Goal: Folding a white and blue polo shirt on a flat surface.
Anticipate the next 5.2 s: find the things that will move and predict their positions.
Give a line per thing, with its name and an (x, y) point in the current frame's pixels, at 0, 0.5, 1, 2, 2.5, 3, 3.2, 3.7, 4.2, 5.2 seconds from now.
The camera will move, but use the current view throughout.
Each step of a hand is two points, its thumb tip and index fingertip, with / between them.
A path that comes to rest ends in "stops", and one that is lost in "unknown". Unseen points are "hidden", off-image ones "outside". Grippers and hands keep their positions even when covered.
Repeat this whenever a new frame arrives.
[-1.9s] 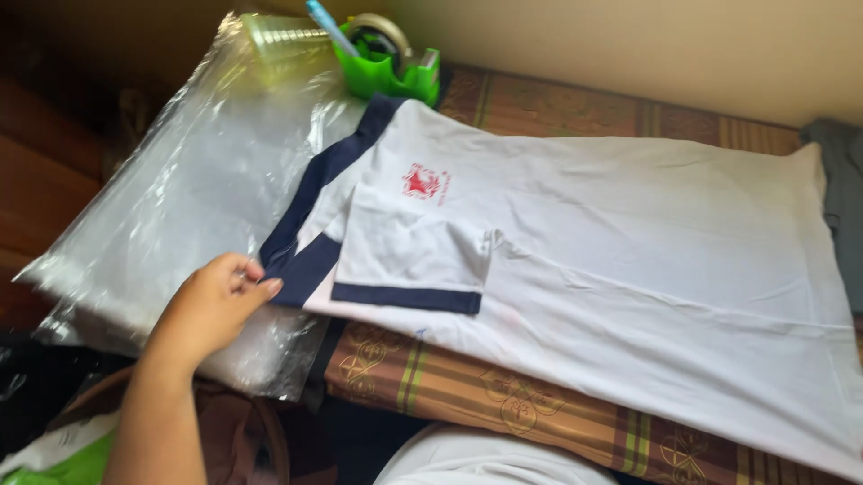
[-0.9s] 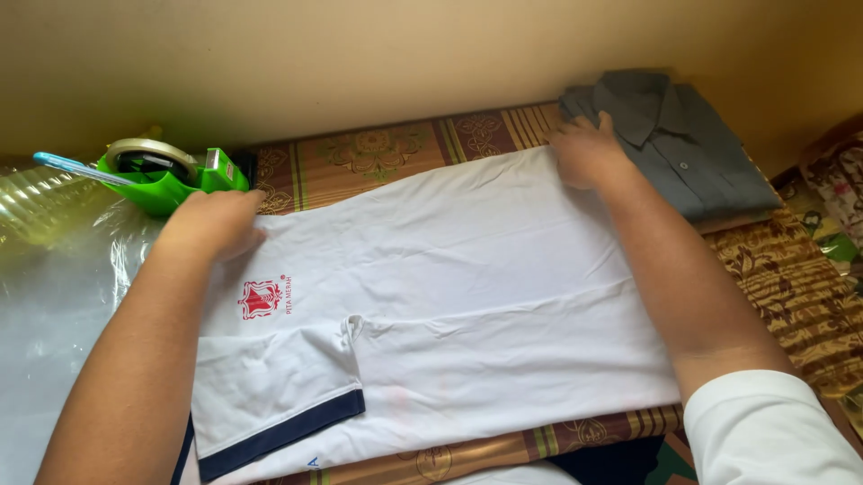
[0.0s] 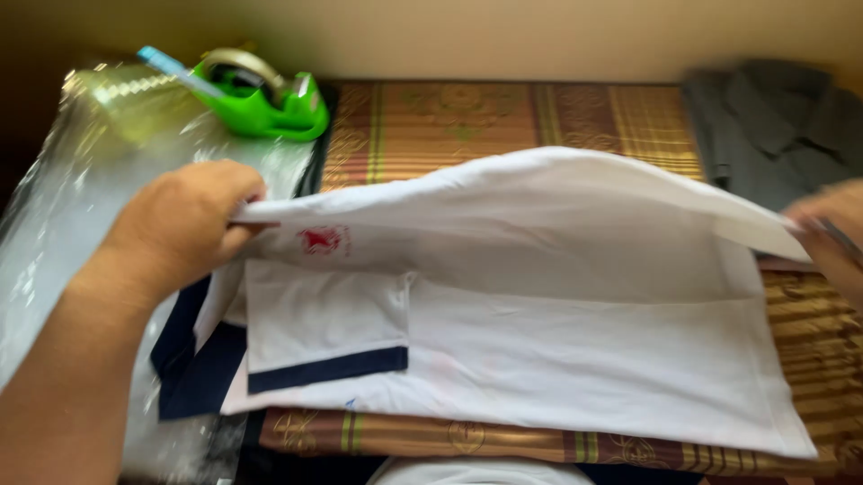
white and navy polo shirt: (479, 296) (503, 316) (495, 308) (464, 321) (466, 311) (481, 310) (479, 319) (480, 341) (476, 283) (458, 259)
left hand: (247, 226)/(249, 211) (303, 251)/(253, 229) (260, 222)/(250, 172) (265, 316)/(223, 309) unknown
right hand: (791, 218)/(776, 228) (744, 325)/(729, 300) (748, 310)/(735, 296) (758, 338)/(752, 318) (773, 365)/(772, 362) (779, 306)/(796, 282) (751, 268)/(763, 287) (752, 270)/(762, 258) (762, 201)/(775, 188) (524, 258)/(539, 216)

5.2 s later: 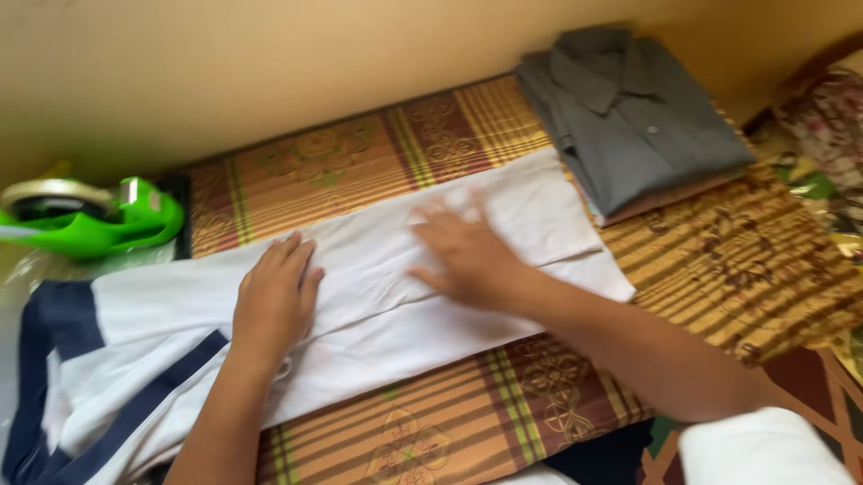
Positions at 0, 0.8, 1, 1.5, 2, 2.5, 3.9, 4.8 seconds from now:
white and navy polo shirt: (357, 296) (357, 296) (357, 296) (357, 296) (357, 296) (333, 300) (328, 306) (328, 306)
left hand: (319, 270)/(312, 247) (315, 262)/(286, 233) (313, 265)/(282, 237) (112, 292)/(57, 282) (92, 441)/(58, 471) outside (71, 411)/outside (239, 272)/(204, 256)
right hand: (405, 277)/(407, 236) (495, 193)/(527, 159) (498, 193)/(526, 150) (502, 194)/(529, 149) (377, 285)/(370, 265) (219, 380)/(221, 348) (284, 317)/(269, 258) (507, 208)/(540, 171)

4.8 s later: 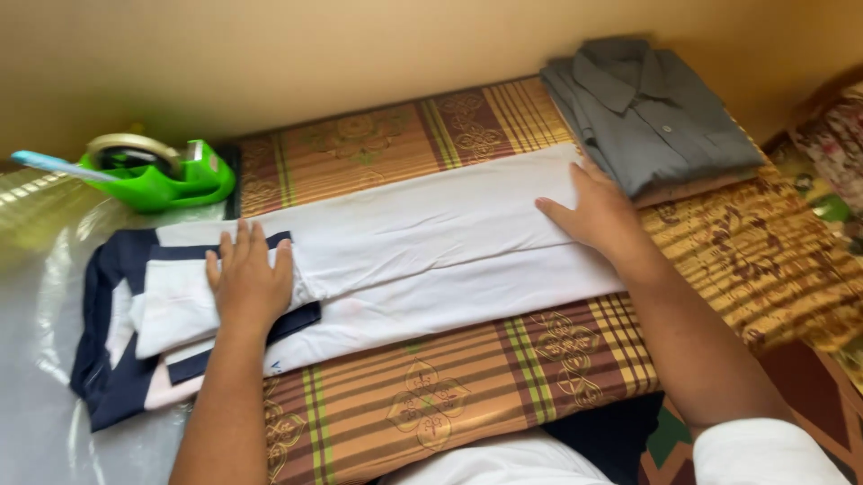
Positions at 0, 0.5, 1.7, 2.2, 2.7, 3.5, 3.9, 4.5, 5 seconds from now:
white and navy polo shirt: (378, 269) (378, 269) (358, 281) (333, 289) (326, 287) (315, 289) (314, 287) stops
left hand: (288, 242)/(257, 227) (286, 248)/(254, 231) (472, 216)/(480, 237) (495, 218)/(490, 217) (468, 211)/(453, 202) (466, 257)/(410, 186) (452, 250)/(423, 210) (445, 212)/(389, 192) (415, 192)/(384, 157)
right hand: (541, 202)/(575, 170) (549, 218)/(611, 209) (559, 218)/(574, 189) (492, 281)/(497, 251) (510, 211)/(511, 216) (499, 223)/(509, 198) (495, 225)/(504, 198) (450, 279)/(460, 226) (450, 282)/(457, 227)

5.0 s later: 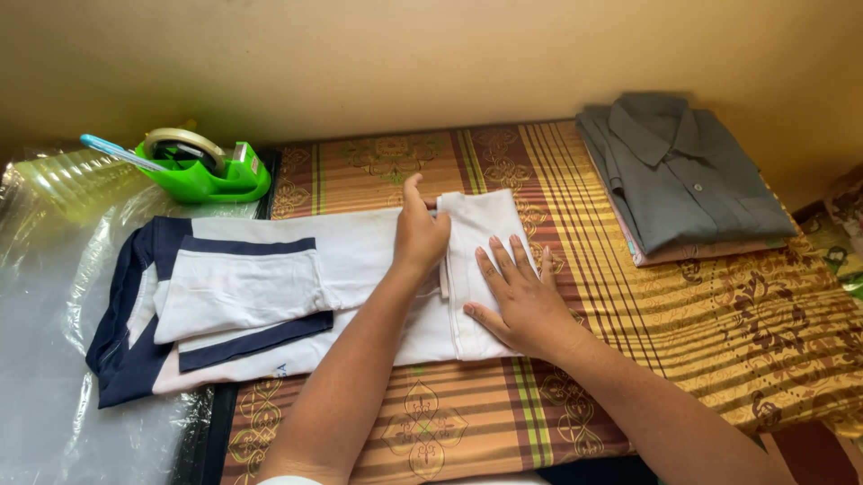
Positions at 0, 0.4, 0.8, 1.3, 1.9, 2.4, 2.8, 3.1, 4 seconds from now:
white and navy polo shirt: (330, 290) (325, 289) (325, 289) (325, 289) (327, 299) (304, 308) (375, 298) (395, 302) (346, 285)
left hand: (442, 215)/(417, 177) (487, 222)/(494, 191) (488, 247)/(466, 211) (491, 245)/(463, 208) (499, 248)/(499, 236) (506, 255)/(488, 262) (576, 236)/(576, 238) (569, 213)/(572, 209) (281, 255)/(298, 252)
right hand: (465, 308)/(479, 255) (484, 292)/(482, 256) (478, 250)/(491, 219) (488, 208)/(507, 178) (506, 248)/(529, 238) (522, 233)/(518, 222) (609, 172)/(605, 178) (654, 159)/(626, 173) (586, 178)/(577, 189)

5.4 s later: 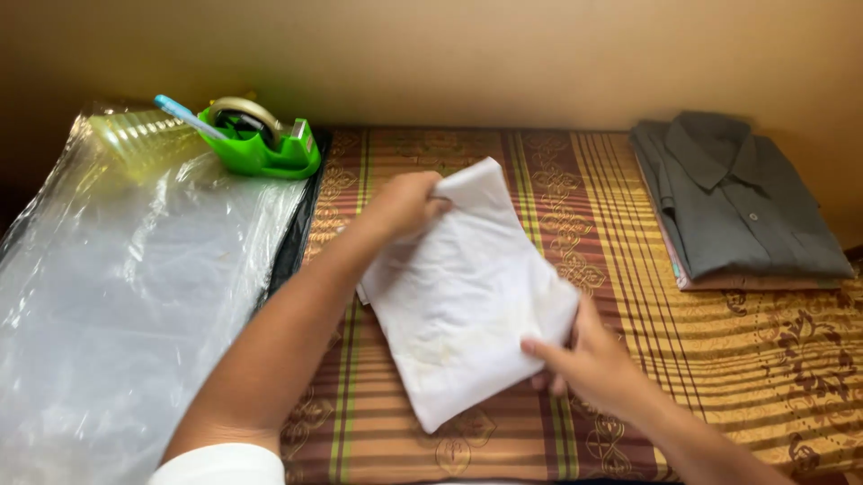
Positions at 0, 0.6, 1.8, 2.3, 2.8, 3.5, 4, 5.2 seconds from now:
white and navy polo shirt: (465, 296) (468, 291) (474, 296) (486, 278) (485, 267) (485, 267) (485, 267) (482, 279)
left hand: (442, 203)/(437, 191) (379, 225)/(349, 232) (388, 255)/(367, 300) (412, 229)/(392, 233) (486, 230)/(476, 191) (449, 211)/(427, 183) (459, 239)/(431, 207) (414, 212)/(392, 220)
right hand: (528, 339)/(556, 298) (490, 187)/(500, 169) (495, 207)/(519, 222) (518, 216)/(541, 195) (486, 215)/(500, 181) (472, 273)/(488, 230) (498, 348)/(525, 288) (532, 224)/(557, 226)

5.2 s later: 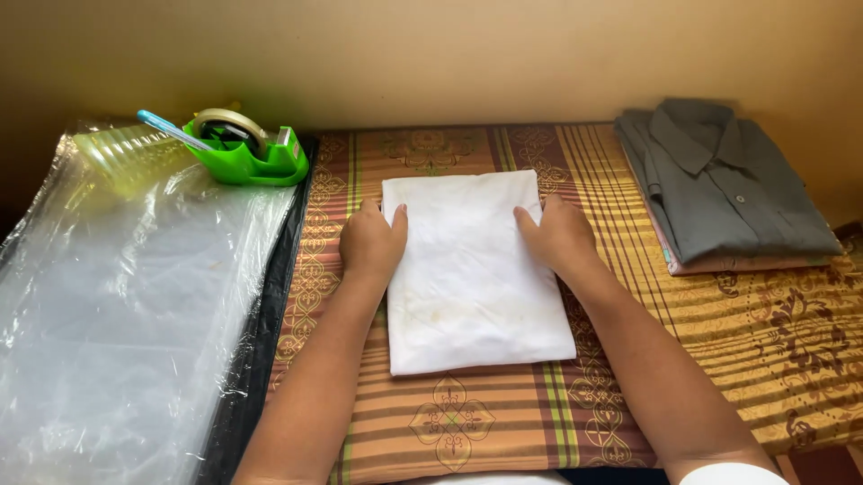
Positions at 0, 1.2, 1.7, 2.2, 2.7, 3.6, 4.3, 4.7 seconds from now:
white and navy polo shirt: (472, 272) (478, 265) (496, 84) (466, 212) stops
left hand: (401, 209)/(380, 218) (427, 202)/(421, 201) (422, 113)/(413, 63) (431, 242)/(434, 213) (462, 227)/(453, 194) (457, 219)/(454, 194) (410, 206)/(406, 183) (401, 204)/(390, 183)
right hand: (518, 214)/(544, 215) (512, 209)/(530, 193) (563, 102)/(582, 61) (535, 240)/(530, 227) (481, 241)/(478, 203) (480, 243)/(465, 215) (504, 226)/(504, 193) (504, 224)/(504, 192)

